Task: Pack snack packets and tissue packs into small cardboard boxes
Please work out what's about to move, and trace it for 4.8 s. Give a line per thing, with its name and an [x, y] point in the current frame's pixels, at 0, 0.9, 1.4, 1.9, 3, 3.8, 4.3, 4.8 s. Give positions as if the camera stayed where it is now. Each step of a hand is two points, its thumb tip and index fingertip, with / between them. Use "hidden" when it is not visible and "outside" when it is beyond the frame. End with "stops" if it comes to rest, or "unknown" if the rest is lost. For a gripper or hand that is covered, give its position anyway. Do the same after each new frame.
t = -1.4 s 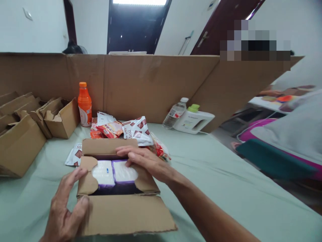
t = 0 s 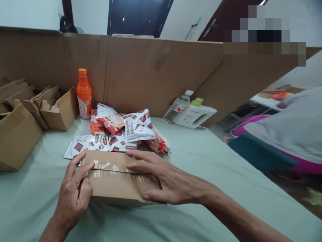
small cardboard box holding tissue packs: [120, 177] [210, 222] [237, 144] [224, 132] [222, 138] stops
empty open cardboard box: [58, 109] [58, 109] [58, 109] [58, 109] [58, 109] [82, 144] [127, 210] [135, 222]
left hand: [84, 176]/[94, 165] [125, 205]/[132, 188] [125, 190]/[129, 181] [119, 195]/[128, 186] [57, 132]/[53, 120] unknown
right hand: [142, 196]/[127, 169] outside/[220, 196] [236, 143]/[248, 132] [226, 124]/[233, 123] [149, 157]/[165, 144] [151, 155]/[162, 146] [154, 154]/[161, 145] [182, 158]/[182, 149]

